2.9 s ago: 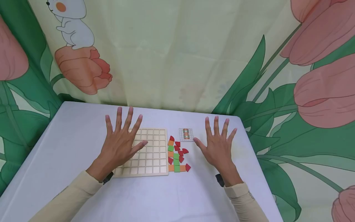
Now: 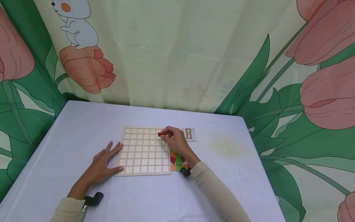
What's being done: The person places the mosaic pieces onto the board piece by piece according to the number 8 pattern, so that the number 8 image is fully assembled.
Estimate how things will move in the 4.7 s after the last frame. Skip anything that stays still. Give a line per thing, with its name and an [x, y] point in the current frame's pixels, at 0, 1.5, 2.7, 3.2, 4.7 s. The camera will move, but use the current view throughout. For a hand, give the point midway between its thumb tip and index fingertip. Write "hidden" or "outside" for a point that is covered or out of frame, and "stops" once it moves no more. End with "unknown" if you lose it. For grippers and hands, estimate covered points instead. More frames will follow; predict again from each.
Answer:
red quarter-circle mosaic piece: [160, 134] [140, 137] stops
orange square mosaic piece: [173, 143] [173, 143] [173, 143] [173, 143] [148, 136]
right hand: [161, 136] [143, 135] [173, 136] [175, 142] [150, 135]

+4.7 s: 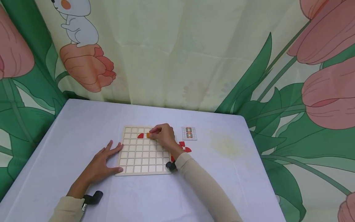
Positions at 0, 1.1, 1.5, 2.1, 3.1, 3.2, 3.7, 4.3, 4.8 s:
red quarter-circle mosaic piece: [182, 144] hidden hidden [182, 143] [171, 137] [171, 136] [159, 135] [155, 136] [154, 134]
right hand: [151, 134] [161, 137] [182, 140] [184, 144] [173, 138] [171, 137] [160, 137] [155, 137] [156, 136]

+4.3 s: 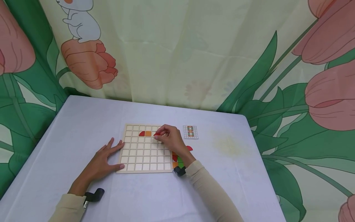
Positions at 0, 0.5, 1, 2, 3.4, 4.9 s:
green square mosaic piece: hidden hidden hidden hidden [175, 146] [154, 139]
right hand: [156, 136] [157, 134] [158, 133] [156, 134] [178, 146] [156, 138]

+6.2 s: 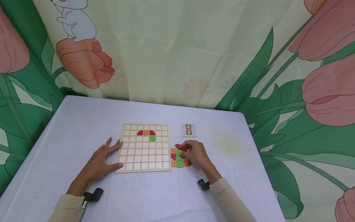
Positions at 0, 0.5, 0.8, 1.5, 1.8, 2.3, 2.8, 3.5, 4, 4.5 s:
green square mosaic piece: [179, 152] [178, 152] [179, 151] [160, 142] [148, 139] [140, 139] stops
right hand: [180, 152] [181, 151] [181, 152] [163, 142] [151, 139] [142, 138] [143, 140] [160, 139] [174, 143] [180, 142]

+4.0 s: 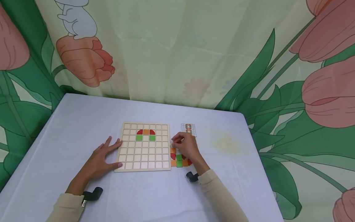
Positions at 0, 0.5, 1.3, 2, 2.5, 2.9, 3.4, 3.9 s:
red quarter-circle mosaic piece: hidden [179, 141] [169, 138] [142, 143] [139, 144] stops
right hand: [174, 143] [180, 142] [172, 138] [145, 143] [140, 144] [141, 144] [145, 144] [163, 144]

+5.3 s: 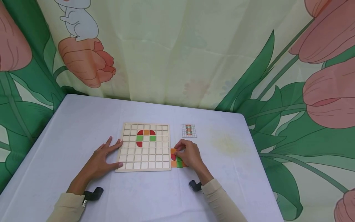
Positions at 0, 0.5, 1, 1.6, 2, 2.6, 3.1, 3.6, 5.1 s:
orange square mosaic piece: [173, 151] [169, 146] [153, 145] [146, 144] stops
red quarter-circle mosaic piece: [173, 157] [173, 157] [173, 157] [173, 157] [173, 157] [173, 157] [173, 157] [173, 157] [169, 149]
right hand: [176, 152] [171, 147] [155, 145] [148, 144] [148, 145] [162, 146] [176, 150] [173, 158] [169, 152]

